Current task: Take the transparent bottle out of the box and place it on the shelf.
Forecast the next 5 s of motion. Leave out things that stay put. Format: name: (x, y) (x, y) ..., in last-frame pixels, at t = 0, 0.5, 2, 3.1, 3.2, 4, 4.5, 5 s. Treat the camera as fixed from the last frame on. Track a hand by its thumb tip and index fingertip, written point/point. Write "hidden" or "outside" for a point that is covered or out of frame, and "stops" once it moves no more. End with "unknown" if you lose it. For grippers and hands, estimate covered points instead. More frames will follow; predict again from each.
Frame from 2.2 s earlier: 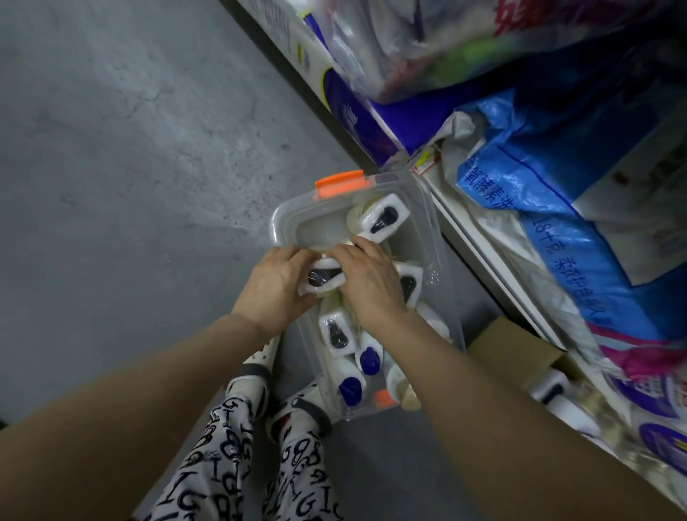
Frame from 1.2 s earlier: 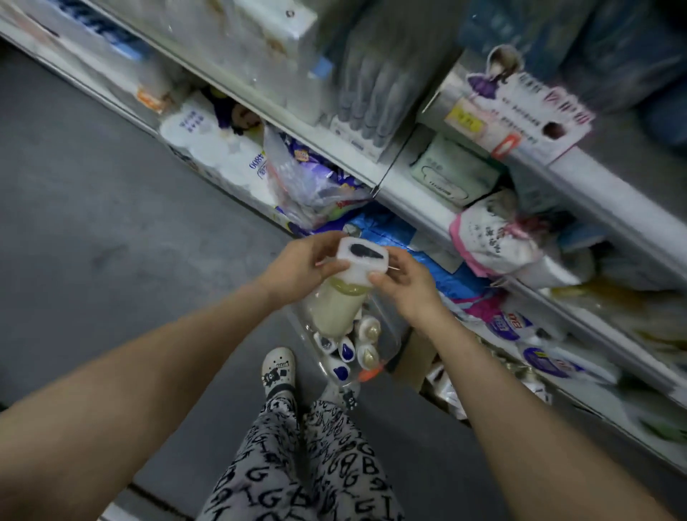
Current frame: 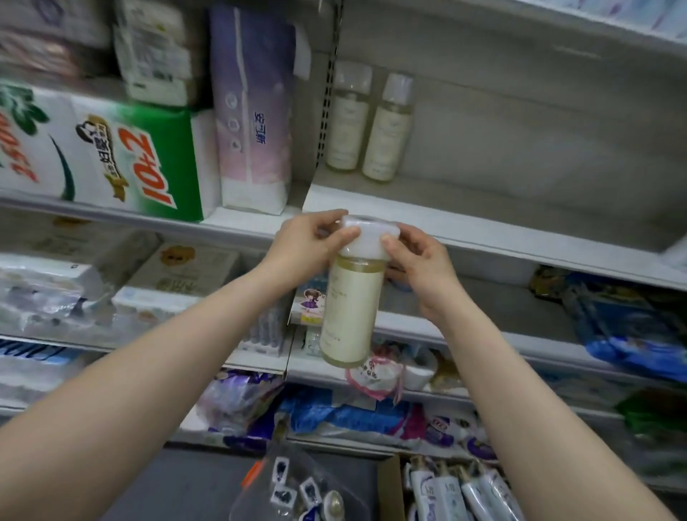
clear yellowish bottle with white cap: (354, 294) (405, 208) (428, 182) (417, 164) (415, 162) (412, 152) (421, 158) (421, 158)
left hand: (359, 228)/(348, 212) (440, 114)/(415, 105) (408, 206)/(412, 187) (410, 196)/(407, 182) (410, 194)/(404, 176) (413, 188)/(408, 164) (399, 197)/(407, 177) (332, 306)/(341, 288)
right hand: (386, 237)/(383, 226) (461, 127)/(455, 121) (422, 217)/(446, 192) (423, 190)/(435, 178) (421, 189)/(435, 175) (420, 181)/(432, 167) (424, 201)/(433, 182) (362, 314)/(363, 294)

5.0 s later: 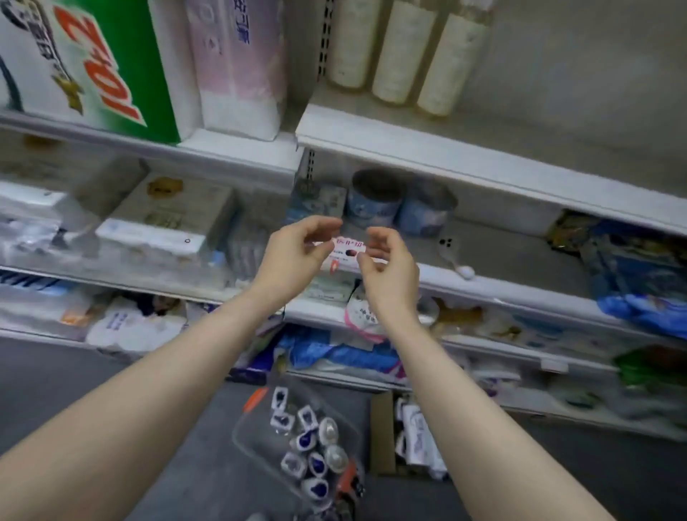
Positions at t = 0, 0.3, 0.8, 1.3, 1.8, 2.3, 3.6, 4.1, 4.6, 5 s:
clear yellowish bottle with white cap: (282, 423) (282, 423) (282, 423) (282, 423) (282, 421) (279, 423) (322, 367) (390, 302) (497, 192) (563, 92)
left hand: (329, 245)/(340, 224) (297, 324)/(306, 305) (281, 404)/(289, 386) (270, 430)/(272, 416) (275, 430)/(272, 414) (271, 434)/(272, 415) (323, 329)/(320, 321) (402, 237)/(388, 228) (527, 95)/(495, 99) outside
right hand: (363, 255)/(366, 232) (330, 336)/(330, 317) (310, 406)/(307, 391) (295, 425)/(292, 409) (287, 430)/(288, 410) (286, 432)/(282, 413) (342, 332)/(348, 309) (426, 247)/(427, 229) (559, 105)/(553, 90) outside

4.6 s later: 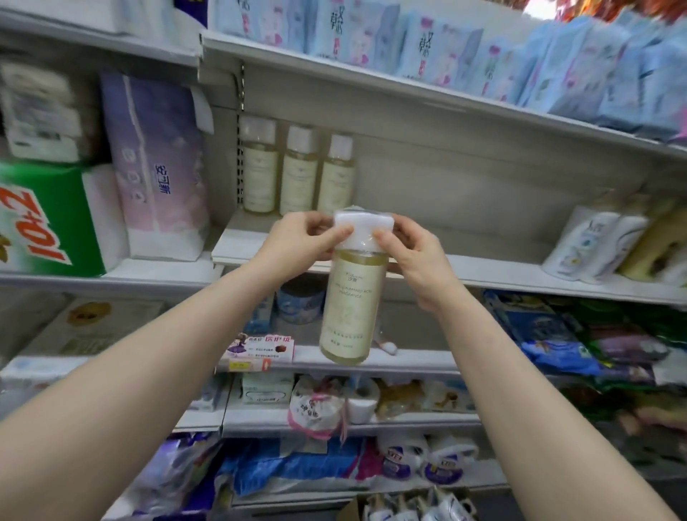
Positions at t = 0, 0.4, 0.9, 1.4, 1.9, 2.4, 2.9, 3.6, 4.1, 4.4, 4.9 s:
clear yellowish bottle with white cap: (353, 288) (384, 219) (383, 215) (382, 215) (380, 211) (372, 196) (371, 190) stops
left hand: (351, 227)/(341, 228) (382, 165)/(377, 163) (384, 168)/(379, 166) (364, 232)/(362, 217) (361, 246)/(359, 226) (361, 239)/(352, 217) (366, 232)/(352, 205) (367, 232)/(354, 211) (326, 255)/(329, 238) (270, 330)/(275, 311) (228, 484)/(232, 465)
right hand: (375, 230)/(375, 219) (405, 169)/(405, 158) (402, 177)/(402, 165) (394, 221)/(400, 211) (374, 248)/(390, 226) (368, 229)/(381, 214) (367, 222)/(377, 208) (373, 225)/(381, 210) (347, 253)/(360, 229) (295, 340)/(304, 310) (265, 489)/(267, 457)

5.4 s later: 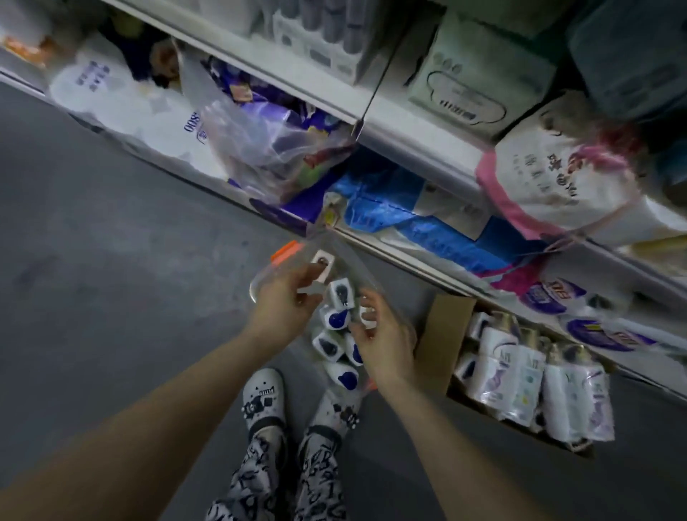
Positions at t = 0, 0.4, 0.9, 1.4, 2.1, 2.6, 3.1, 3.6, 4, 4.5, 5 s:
clear yellowish bottle with white cap: (321, 265) (321, 265) (319, 269) (316, 275) (336, 278) (499, 276) hidden hidden hidden hidden hidden
left hand: (315, 295)/(320, 268) (312, 292)/(309, 264) (322, 285)/(309, 266) (316, 289)/(308, 266) (327, 287)/(327, 259) (553, 169)/(547, 96) unknown
right hand: (352, 320)/(357, 291) (339, 290)/(338, 266) (334, 265)/(318, 251) (328, 275)/(316, 261) (345, 297)/(345, 263) (570, 226)/(600, 130) unknown

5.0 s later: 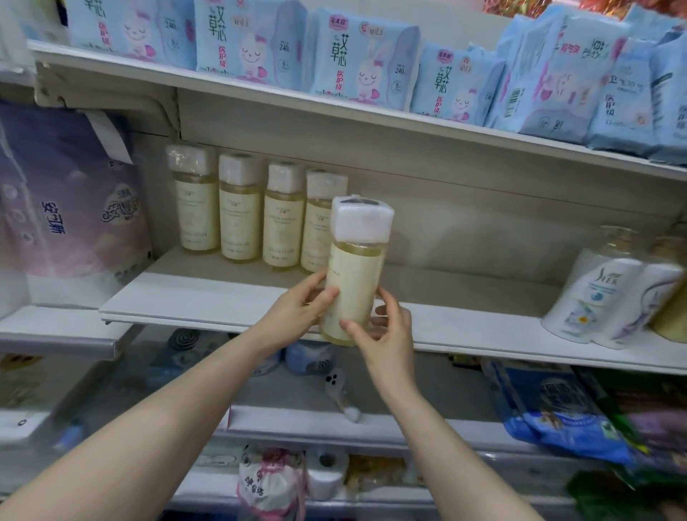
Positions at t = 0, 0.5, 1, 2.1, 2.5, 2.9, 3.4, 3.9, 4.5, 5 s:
clear yellowish bottle with white cap: (354, 273) (375, 265) (367, 244) (364, 225) stops
left hand: (341, 289)/(341, 272) (351, 306)/(347, 279) (352, 292)/(345, 269) (342, 290)/(331, 268) (235, 326)/(245, 307) (116, 451)/(129, 429) outside outside outside outside
right hand: (342, 319)/(372, 284) (366, 315)/(383, 290) (362, 286)/(377, 271) (354, 282)/(369, 259) (266, 323)/(278, 293) (144, 460)/(157, 422) outside outside outside outside

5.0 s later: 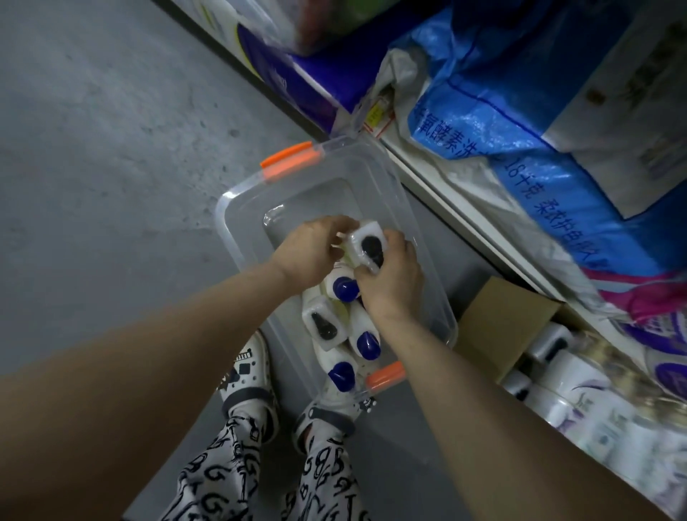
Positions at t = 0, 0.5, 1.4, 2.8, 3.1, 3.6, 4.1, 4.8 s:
clear yellowish bottle with white cap: (365, 248) (414, 276) hidden hidden hidden hidden hidden hidden
left hand: (330, 250)/(353, 225) (390, 313)/(404, 205) unknown
right hand: (359, 266)/(378, 238) (418, 332)/(436, 244) unknown

